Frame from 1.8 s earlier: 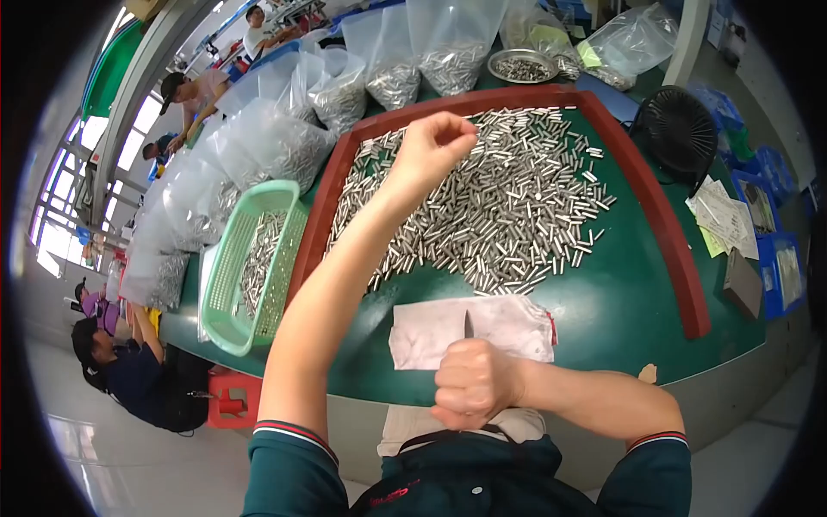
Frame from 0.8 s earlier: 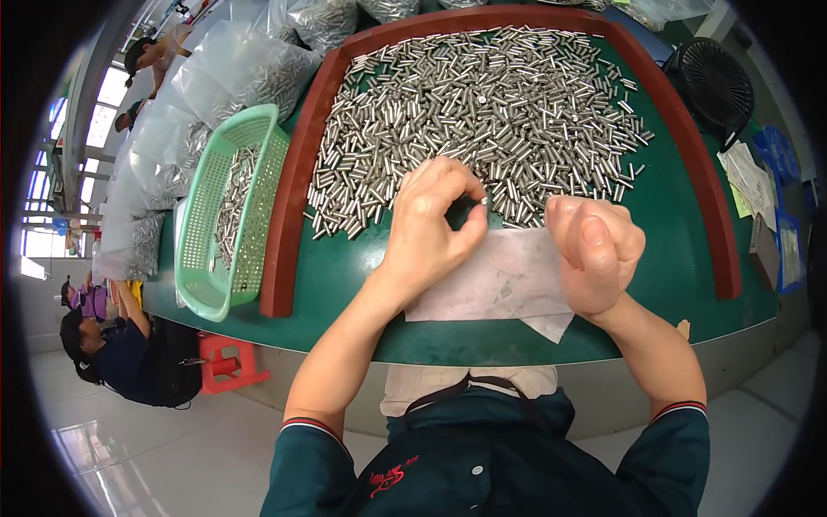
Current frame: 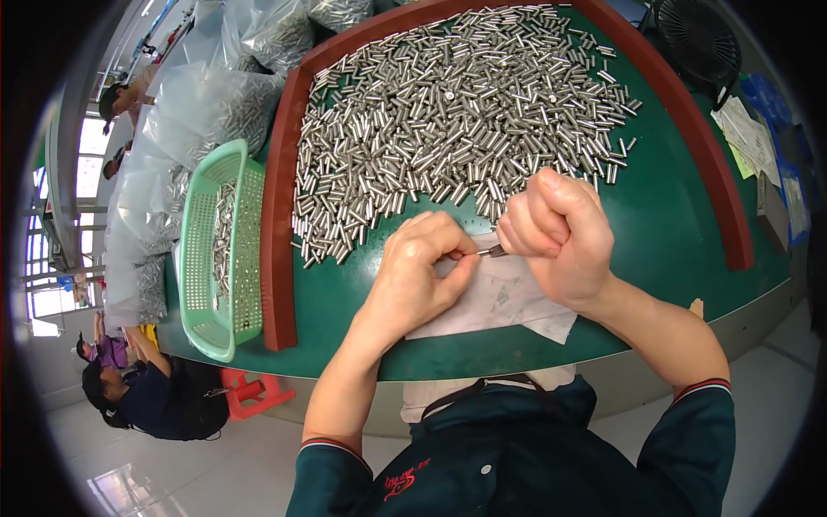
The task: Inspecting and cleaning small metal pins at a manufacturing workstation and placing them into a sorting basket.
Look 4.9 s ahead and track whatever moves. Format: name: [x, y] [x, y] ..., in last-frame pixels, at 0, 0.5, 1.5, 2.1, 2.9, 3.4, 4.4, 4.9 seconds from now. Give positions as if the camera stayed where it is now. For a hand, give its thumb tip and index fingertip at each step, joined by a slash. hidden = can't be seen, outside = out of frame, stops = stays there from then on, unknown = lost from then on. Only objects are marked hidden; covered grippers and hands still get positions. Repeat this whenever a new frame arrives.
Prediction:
small silver metal pin: [483, 252] [483, 253] [452, 226] hidden hidden hidden hidden hidden
left hand: [465, 260]/[460, 256] [468, 260]/[462, 258] [444, 232]/[449, 221] [403, 202]/[410, 215] [454, 221]/[453, 207] [467, 276]/[469, 257] [467, 262]/[462, 260] [467, 261]/[459, 261]
right hand: [542, 168]/[564, 234] [539, 172]/[562, 239] [557, 180]/[574, 244] [560, 173]/[575, 238] [547, 176]/[567, 240] [556, 169]/[575, 238] [535, 179]/[558, 242] [513, 211]/[536, 263]

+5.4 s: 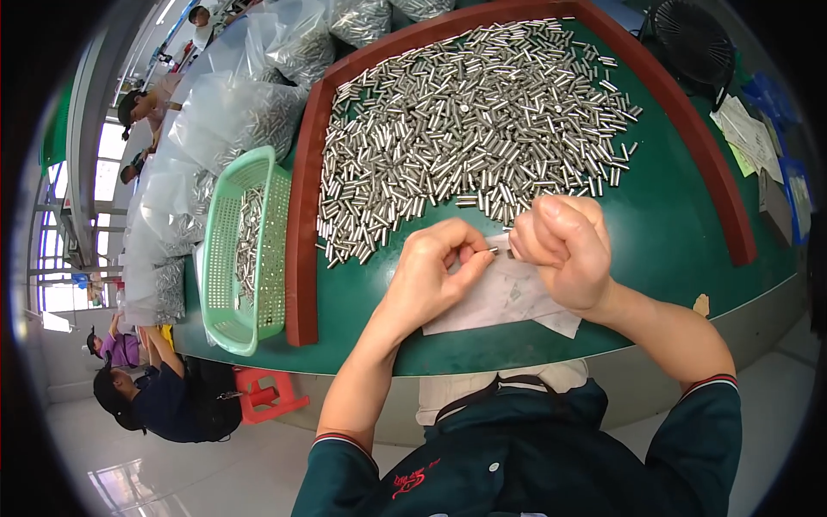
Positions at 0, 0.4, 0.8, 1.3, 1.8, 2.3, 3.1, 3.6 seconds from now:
small silver metal pin: [492, 251] [450, 219] hidden hidden hidden hidden hidden hidden
small silver metal pin: hidden hidden [465, 206] [469, 218] [490, 254] [489, 255] [471, 232] hidden
left hand: [478, 257]/[470, 254] [436, 216]/[454, 207] [452, 213]/[448, 209] [462, 228]/[452, 226] [477, 260]/[470, 256] [478, 262]/[471, 256] [464, 241]/[458, 243] [448, 208]/[441, 217]

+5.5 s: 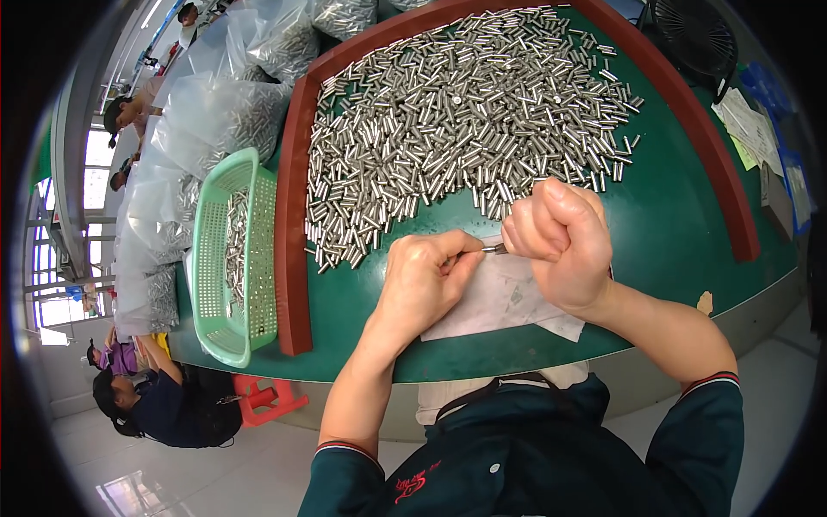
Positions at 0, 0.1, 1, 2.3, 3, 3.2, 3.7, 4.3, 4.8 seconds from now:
small metal scraper blade: hidden [501, 250] [498, 252] [500, 252] [509, 256] [509, 265] [501, 268] [509, 262] hidden
small silver metal pin: [488, 249] [488, 250] [434, 207] hidden hidden hidden hidden hidden hidden
left hand: [471, 256]/[472, 250] [472, 256]/[471, 250] [421, 214]/[428, 202] [458, 221]/[455, 211] [454, 212]/[449, 210] [457, 152]/[453, 152] outside outside/[425, 8] [199, 234]/[177, 216]

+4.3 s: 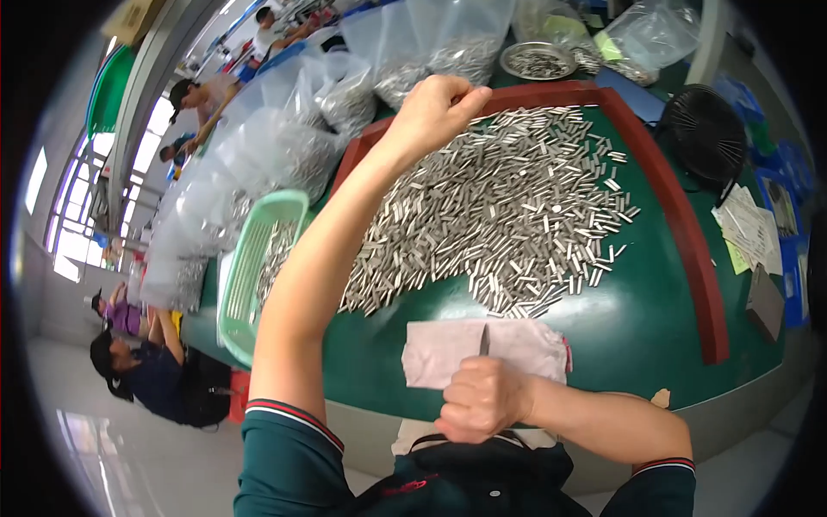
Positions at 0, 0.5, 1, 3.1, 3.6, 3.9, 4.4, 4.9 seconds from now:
small silver metal pin: hidden hidden hidden [486, 334] [488, 334] [487, 333] [487, 334] [463, 308]
left hand: [483, 94]/[461, 110] [248, 256]/[232, 236] [460, 321]/[459, 315] [476, 337]/[471, 337] [475, 337]/[470, 335] [475, 336]/[470, 334] [477, 337]/[472, 337] [457, 313]/[459, 309]
right hand: [437, 423]/[474, 415] [472, 388]/[505, 389] [561, 288]/[563, 331] [522, 284]/[531, 334] unknown

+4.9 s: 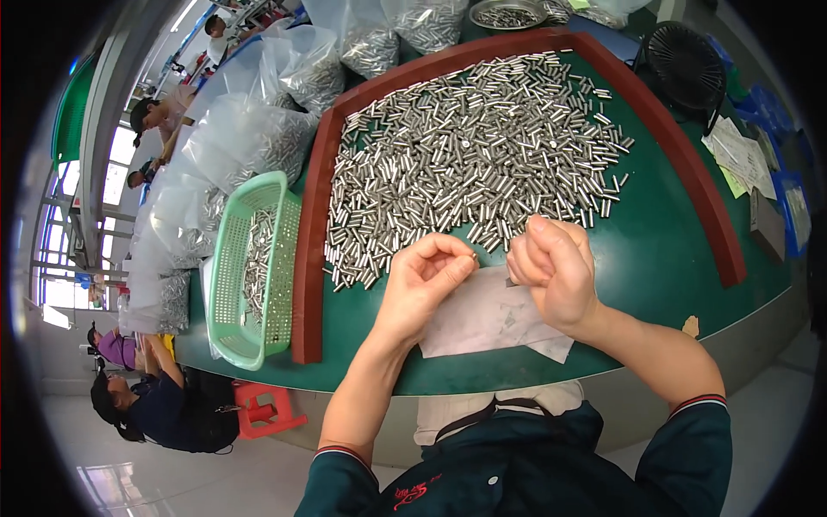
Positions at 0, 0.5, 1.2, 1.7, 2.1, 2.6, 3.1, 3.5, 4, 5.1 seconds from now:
small silver metal pin: [474, 256] [451, 240] hidden hidden hidden hidden hidden hidden hidden hidden
small silver metal pin: hidden hidden hidden [492, 281] [495, 280] [493, 281] [493, 279] [461, 250] hidden hidden
small silver metal pin: hidden hidden hidden hidden hidden hidden hidden [477, 244] [477, 244] [493, 279]
left hand: [469, 262]/[470, 258] [436, 231]/[456, 237] [456, 251]/[459, 240] [479, 286]/[478, 281] [480, 288]/[476, 285] [481, 288]/[477, 283] [479, 283]/[473, 282] [451, 248]/[465, 241] [458, 251]/[459, 246] [481, 284]/[477, 278]

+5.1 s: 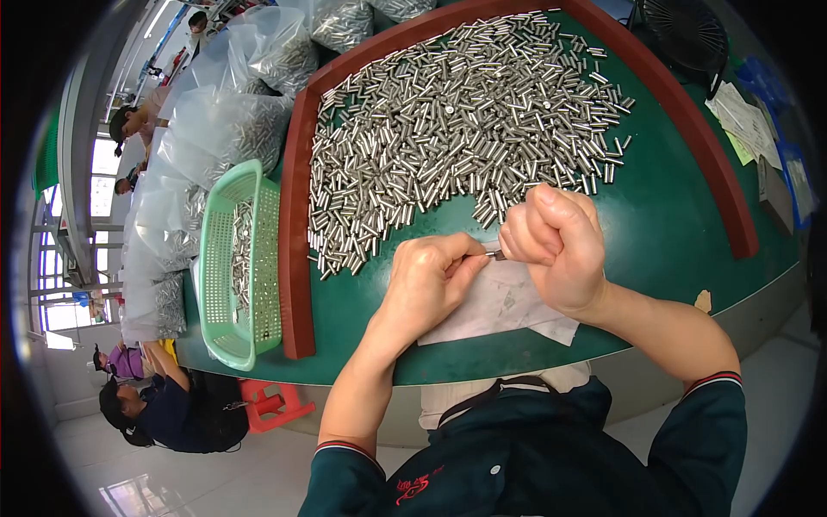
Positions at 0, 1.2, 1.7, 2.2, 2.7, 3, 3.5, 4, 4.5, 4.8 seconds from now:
small silver metal pin: [490, 255] [451, 223] [428, 230] hidden hidden hidden hidden hidden hidden hidden
small silver metal pin: hidden hidden hidden hidden [472, 215] [475, 230] [479, 255] [488, 261] stops
left hand: [477, 260]/[472, 254] [441, 226]/[448, 223] [419, 207]/[436, 218] [487, 213]/[468, 210] [460, 212]/[451, 214] [460, 228]/[457, 222] [466, 266]/[459, 257] [473, 268]/[469, 266] stops

